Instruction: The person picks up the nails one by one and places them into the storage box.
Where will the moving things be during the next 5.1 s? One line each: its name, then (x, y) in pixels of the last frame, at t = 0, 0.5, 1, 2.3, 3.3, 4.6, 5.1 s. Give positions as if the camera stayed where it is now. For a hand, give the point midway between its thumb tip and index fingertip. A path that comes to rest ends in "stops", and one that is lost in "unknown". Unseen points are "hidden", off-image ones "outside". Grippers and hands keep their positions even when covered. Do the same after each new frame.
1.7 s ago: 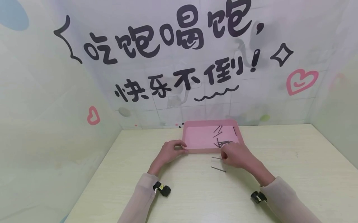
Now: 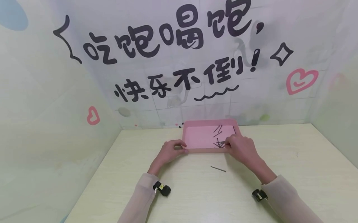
dark metal nail: (218, 168) (218, 168) (218, 168) (216, 160) (224, 142) stops
right hand: (222, 147) (215, 164) (217, 170) (217, 161) (224, 143) stops

